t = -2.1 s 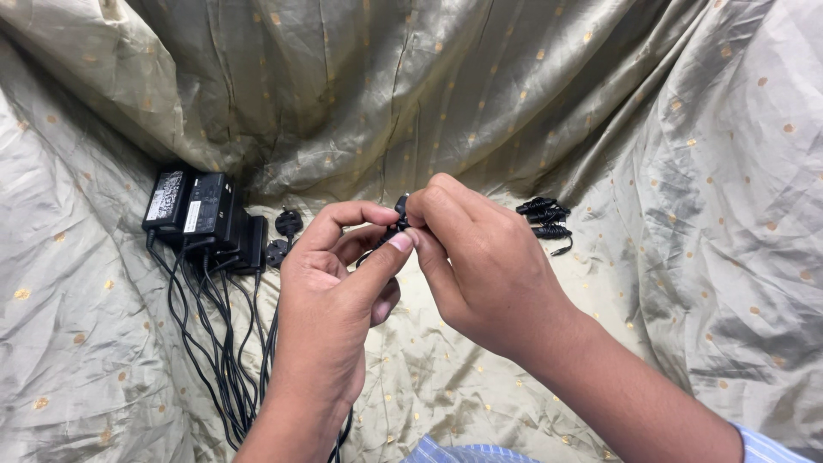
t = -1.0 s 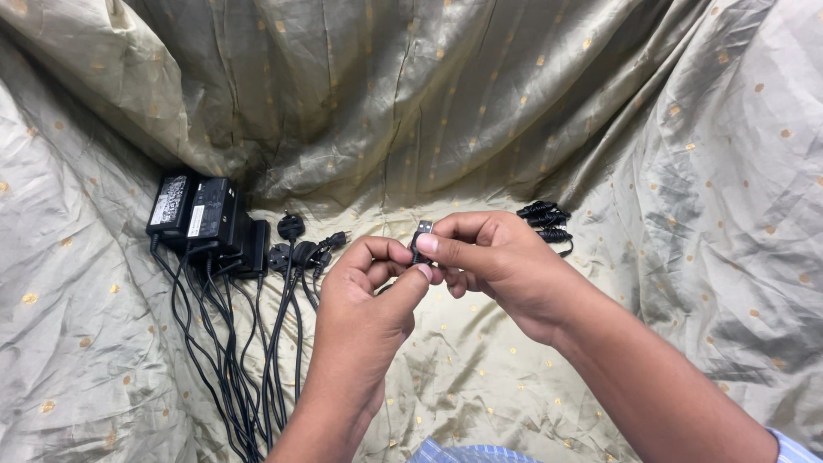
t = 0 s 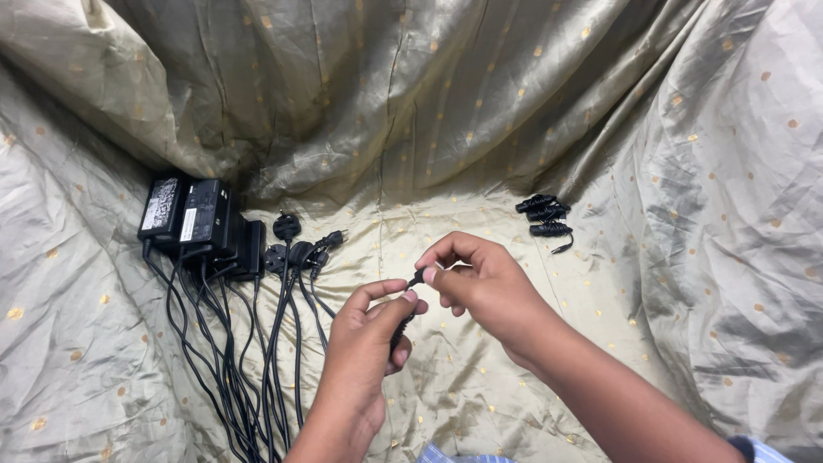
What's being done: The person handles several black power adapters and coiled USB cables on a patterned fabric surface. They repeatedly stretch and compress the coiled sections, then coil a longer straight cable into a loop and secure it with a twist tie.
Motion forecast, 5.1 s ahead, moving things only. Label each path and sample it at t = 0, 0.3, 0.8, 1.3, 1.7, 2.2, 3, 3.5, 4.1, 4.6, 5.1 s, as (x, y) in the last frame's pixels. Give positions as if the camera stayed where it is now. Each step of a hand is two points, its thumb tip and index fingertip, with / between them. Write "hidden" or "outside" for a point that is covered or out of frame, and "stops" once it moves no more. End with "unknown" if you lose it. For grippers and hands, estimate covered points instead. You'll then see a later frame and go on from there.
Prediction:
coiled black USB cable: (401, 327) (387, 326) (413, 314) (427, 308) (463, 286) (548, 242) (557, 240) stops
long flat black power cord: (328, 309) (328, 309) (328, 309) (328, 309) (328, 309) (328, 309) (355, 352) (347, 367) (364, 361) (455, 314) (406, 239)
left hand: (408, 296)/(405, 289) (395, 293)/(403, 282) (409, 298)/(419, 286) (423, 316)/(430, 292) (454, 306)/(442, 271) (423, 331)/(426, 322) (334, 318)/(310, 303) (327, 308)/(307, 300) (412, 266)/(410, 256) (444, 305)/(439, 302) (391, 273)/(394, 313)
right hand: (425, 275)/(425, 275) (413, 310)/(427, 300) (432, 314)/(429, 301) (436, 316)/(432, 297) (475, 287)/(472, 276) (559, 242)/(563, 247) (493, 316)/(501, 318) (424, 344)/(423, 344) (438, 313)/(433, 254) (518, 191)/(521, 189) (515, 261)/(528, 255)

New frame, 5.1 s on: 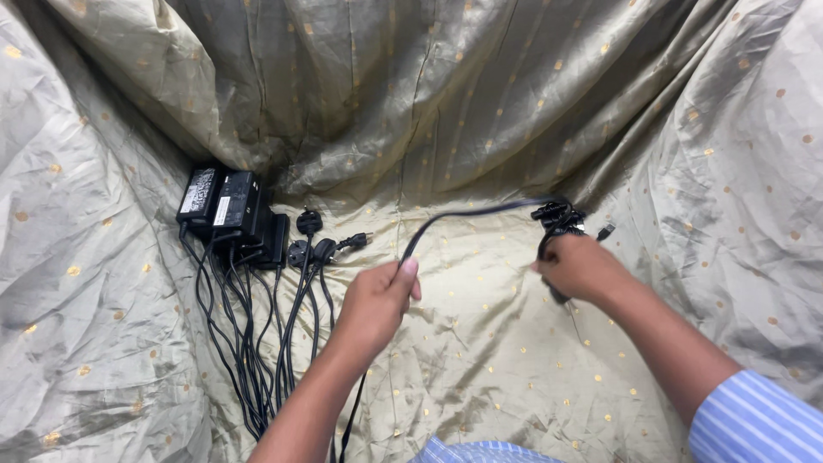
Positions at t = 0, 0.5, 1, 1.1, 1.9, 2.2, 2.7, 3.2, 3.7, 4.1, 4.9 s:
long flat black power cord: (431, 223) (431, 296) (508, 211) (499, 173) (626, 173) (555, 180) (613, 354) (647, 306) (601, 405) (576, 317) (529, 338)
left hand: (412, 265)/(413, 304) (507, 231)/(492, 255) (423, 279)/(426, 315) (419, 227)/(416, 268) (494, 318)/(490, 360) (432, 254)/(425, 297) (521, 185)/(524, 238) (486, 269)/(495, 298) (495, 272)/(491, 286) (479, 262)/(481, 287) (442, 262)/(428, 284)
right hand: (533, 267)/(546, 262) (498, 246)/(487, 199) (589, 168)/(607, 169) (556, 226)/(587, 179) (750, 52)/(730, 87) (601, 206)/(653, 133) (535, 202)/(537, 195) (605, 153)/(629, 146) (527, 251)/(513, 241) (564, 178)/(555, 176) (474, 301)/(486, 301)

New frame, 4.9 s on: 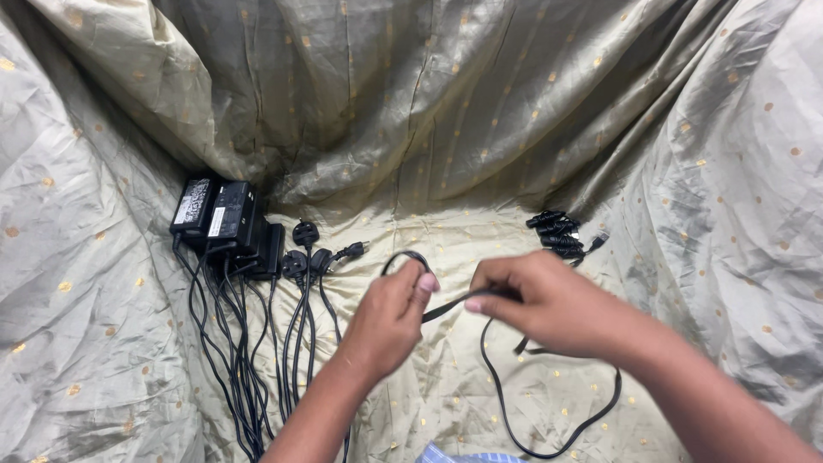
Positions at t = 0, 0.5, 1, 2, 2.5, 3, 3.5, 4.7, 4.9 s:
long flat black power cord: (525, 345) (462, 303) (409, 339) (369, 220) (433, 308) (443, 327) (403, 259) (414, 291) (428, 307)
left hand: (436, 269)/(422, 291) (437, 213)/(453, 242) (415, 213)/(406, 224) (336, 156)/(366, 175) (456, 288)/(448, 303) (439, 300)/(454, 348) (408, 224)/(418, 254) (415, 262)/(420, 294) (424, 272)/(428, 307)
right hand: (469, 308)/(481, 307) (451, 286)/(448, 298) (428, 363)/(433, 348) (431, 315)/(433, 349) (467, 310)/(472, 322) (498, 252)/(499, 248) (436, 329)/(445, 358) (476, 301)/(444, 289) (484, 292)/(453, 313)

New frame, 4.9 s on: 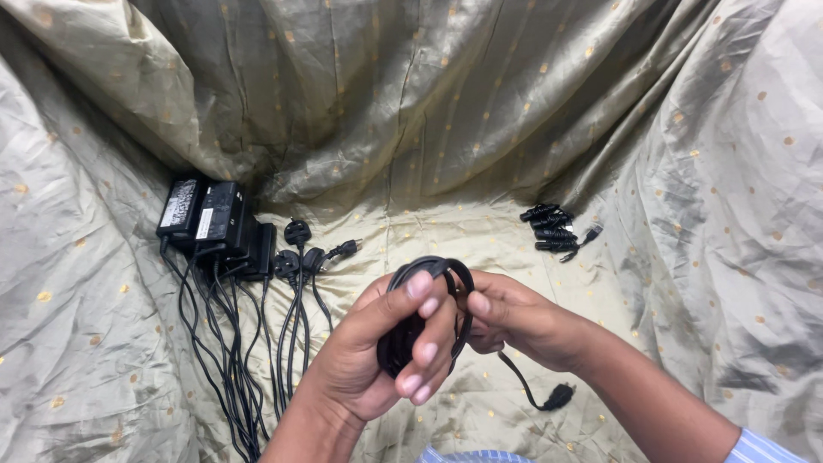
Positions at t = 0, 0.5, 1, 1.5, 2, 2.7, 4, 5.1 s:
long flat black power cord: (422, 311) (364, 222) (464, 340) (416, 319) (429, 359) (433, 286) (465, 264) (445, 294)
left hand: (416, 276)/(421, 312) (394, 200)/(403, 191) (452, 288)/(487, 352) (418, 296)/(414, 336) (435, 359)/(443, 353) (413, 256)/(414, 241) (441, 236)/(438, 233) (416, 269)/(425, 246)
right hand: (479, 295)/(449, 316) (424, 374)/(457, 399) (476, 322)/(484, 307) (458, 339)/(424, 320) (454, 360)/(449, 350) (464, 283)/(442, 264) (457, 230)/(450, 236) (466, 261)/(443, 293)

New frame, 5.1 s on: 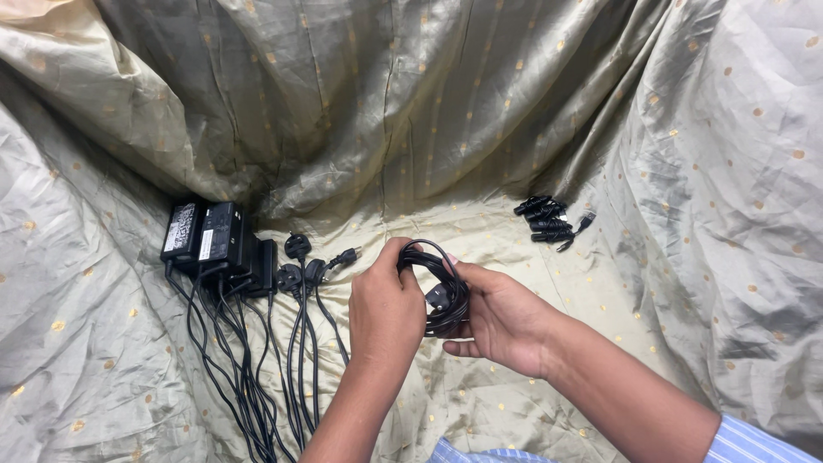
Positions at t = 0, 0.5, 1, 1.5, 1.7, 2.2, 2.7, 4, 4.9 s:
long flat black power cord: (435, 291) (433, 293) (430, 310) (419, 341) (427, 359) (455, 335) (450, 332) (422, 324) (438, 336)
left hand: (403, 269)/(412, 246) (399, 272)/(402, 253) (405, 298)/(404, 279) (391, 319)/(396, 312) (403, 343)/(419, 332) (447, 316)/(439, 302) (443, 315)/(420, 251) (413, 283)/(422, 302) (427, 311)/(419, 291)
right hand: (453, 257)/(433, 291) (436, 290)/(434, 300) (432, 318)/(449, 303) (445, 337)/(436, 332) (454, 288)/(452, 304) (496, 251)/(491, 274) (453, 306)/(441, 299) (427, 326)/(424, 278) (447, 306)/(466, 316)

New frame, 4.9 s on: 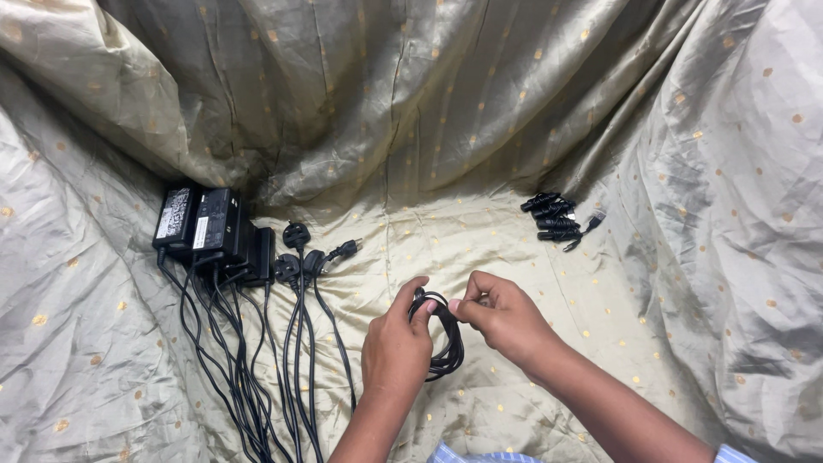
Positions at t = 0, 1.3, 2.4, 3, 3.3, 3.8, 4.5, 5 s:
long flat black power cord: (440, 334) (442, 348) (480, 282) (458, 319) (448, 331) (462, 332) (455, 336) (445, 370)
left hand: (430, 308)/(422, 286) (434, 314)/(440, 319) (463, 241)/(459, 254) (440, 262)/(453, 282) (425, 287)/(435, 305) (441, 281)/(438, 294) (443, 282)/(441, 293) (445, 318)/(452, 319)
right hand: (451, 304)/(470, 316) (442, 324)/(447, 318) (510, 207)/(499, 222) (454, 264)/(439, 256) (450, 280)/(454, 285) (449, 286)/(463, 299) (448, 302)/(475, 292) (446, 307)/(467, 303)

